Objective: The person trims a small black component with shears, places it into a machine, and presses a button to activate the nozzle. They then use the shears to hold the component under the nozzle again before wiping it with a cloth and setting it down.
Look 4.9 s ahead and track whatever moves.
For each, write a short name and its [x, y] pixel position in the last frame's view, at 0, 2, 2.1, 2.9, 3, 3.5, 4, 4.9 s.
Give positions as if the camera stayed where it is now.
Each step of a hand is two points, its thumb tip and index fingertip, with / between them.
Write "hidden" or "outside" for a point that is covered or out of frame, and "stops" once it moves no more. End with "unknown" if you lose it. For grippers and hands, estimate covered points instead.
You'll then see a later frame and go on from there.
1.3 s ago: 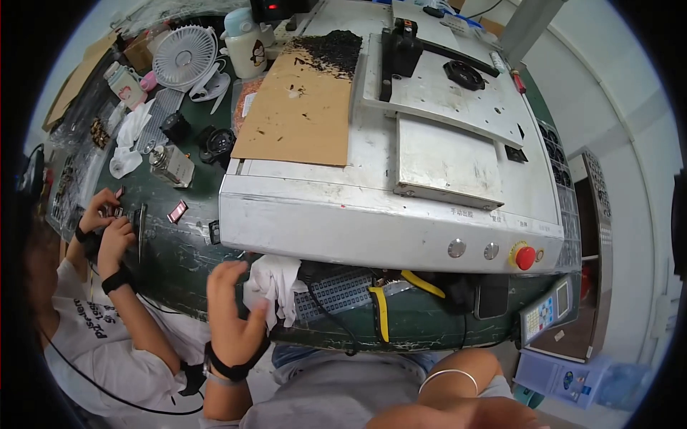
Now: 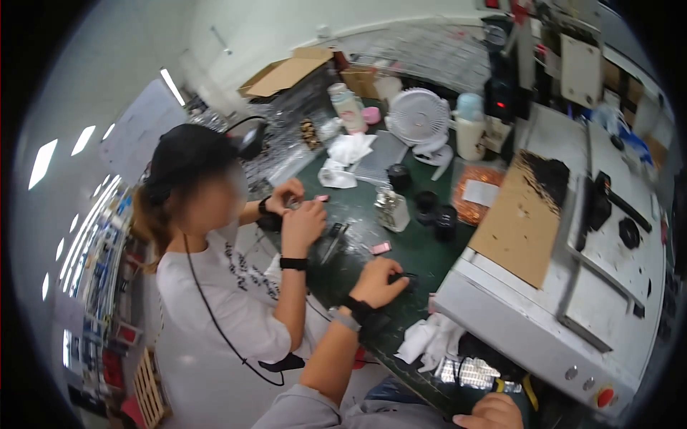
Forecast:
small black rectangular component: [396, 279] [405, 278] [405, 279] [389, 292] [386, 302] [403, 327] [401, 333] [441, 357]
yellow-handled shears: [515, 386] [515, 386] [515, 386] [515, 386] [515, 386] [497, 386] [496, 398] [467, 406]
left hand: [404, 280]/[396, 271] [402, 279]/[391, 280] [402, 280]/[391, 281] [382, 292]/[379, 291] [381, 304]/[380, 295] [394, 325]/[406, 317] [399, 334]/[402, 326] [434, 360]/[427, 354]
right hand: outside [477, 412]/[480, 402] [477, 412]/[480, 402] [459, 394]/[466, 380] [453, 413]/[467, 393] [482, 413]/[532, 372] [494, 419]/[525, 380] outside/[469, 394]

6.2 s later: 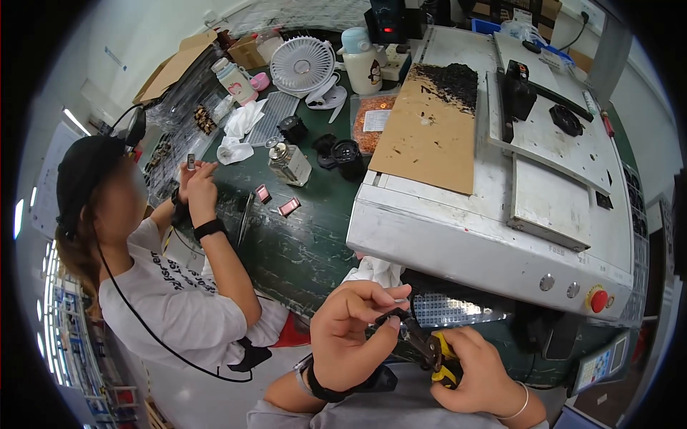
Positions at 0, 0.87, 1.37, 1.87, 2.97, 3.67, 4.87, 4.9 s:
small black rectangular component: [393, 319] [392, 317] [398, 321] [400, 327] [445, 47] [444, 39] stops
yellow-handled shears: [438, 355] [445, 366] [453, 364] hidden hidden hidden hidden hidden
left hand: [389, 322]/[374, 319] [392, 332]/[379, 316] [397, 330]/[391, 319] [396, 333]/[392, 322] [447, 44]/[443, 44] [444, 41]/[432, 29] stops
right hand: [440, 382]/[442, 337] [445, 394]/[444, 351] [455, 393]/[452, 349] unknown

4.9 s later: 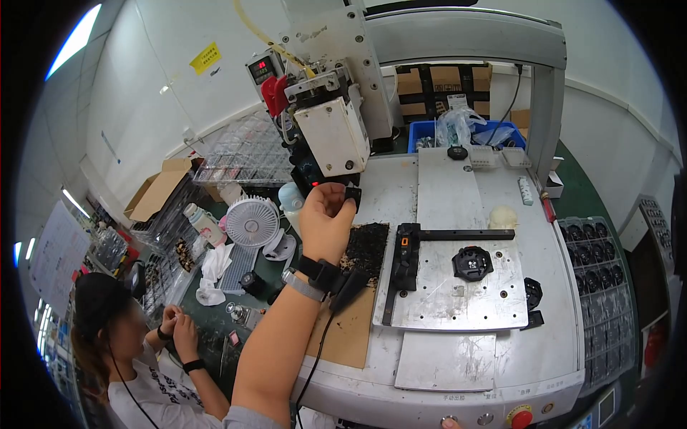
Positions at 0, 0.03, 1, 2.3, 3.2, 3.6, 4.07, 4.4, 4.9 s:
small black rectangular component: [352, 197] [352, 197] [348, 284] outside [407, 411] [445, 214] [391, 183] stops
yellow-handled shears: hidden hidden outside outside outside [516, 245] [445, 194] [442, 200] [441, 202]
left hand: [353, 202]/[343, 187] [353, 202]/[343, 187] [342, 290]/[328, 260] outside outside/[329, 415] outside outside/[473, 417] outside/[462, 427] outside
right hand: outside outside outside outside outside/[488, 428] [536, 280]/[516, 267] [465, 215]/[448, 213] [464, 225]/[441, 217] [463, 226]/[440, 219]

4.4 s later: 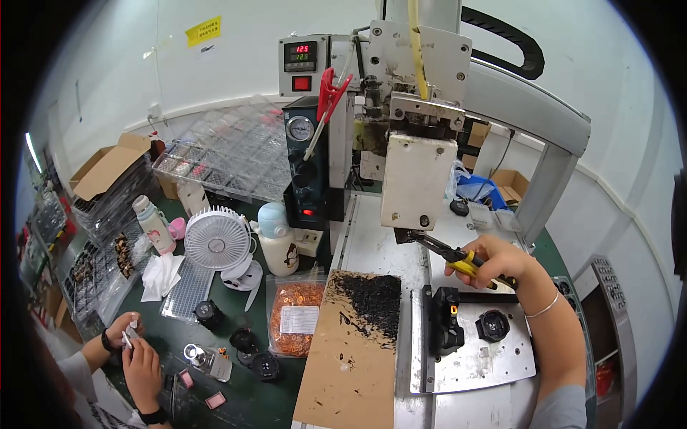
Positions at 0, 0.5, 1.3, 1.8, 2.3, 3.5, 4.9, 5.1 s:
left hand: outside outside outside outside [187, 360]/[207, 362] [221, 373]/[214, 386] outside outside

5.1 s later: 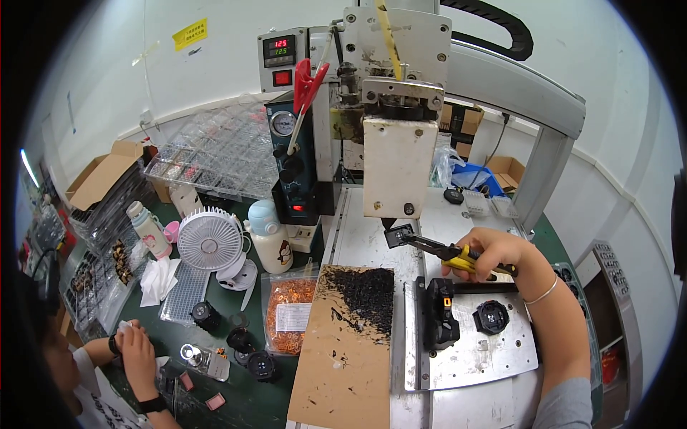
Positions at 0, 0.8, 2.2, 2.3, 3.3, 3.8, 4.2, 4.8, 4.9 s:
small black rectangular component: [399, 236] [401, 239] [400, 239] [399, 239] [391, 242] [389, 243] [384, 245] stops

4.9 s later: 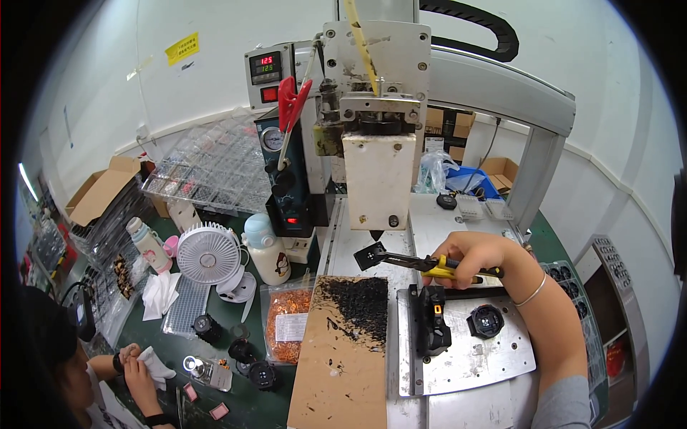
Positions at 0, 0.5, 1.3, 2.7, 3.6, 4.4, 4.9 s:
small black rectangular component: [370, 255] [365, 257] [363, 258] [381, 251] [394, 249] [494, 333] outside
yellow-handled shears: [435, 266] [431, 267] [430, 268] [442, 264] [452, 259] [551, 360] outside
right hand: [464, 290]/[429, 284] [461, 289]/[425, 285] [460, 288]/[424, 284] [471, 288]/[437, 283] [477, 276]/[449, 277] [568, 393]/[535, 380] outside

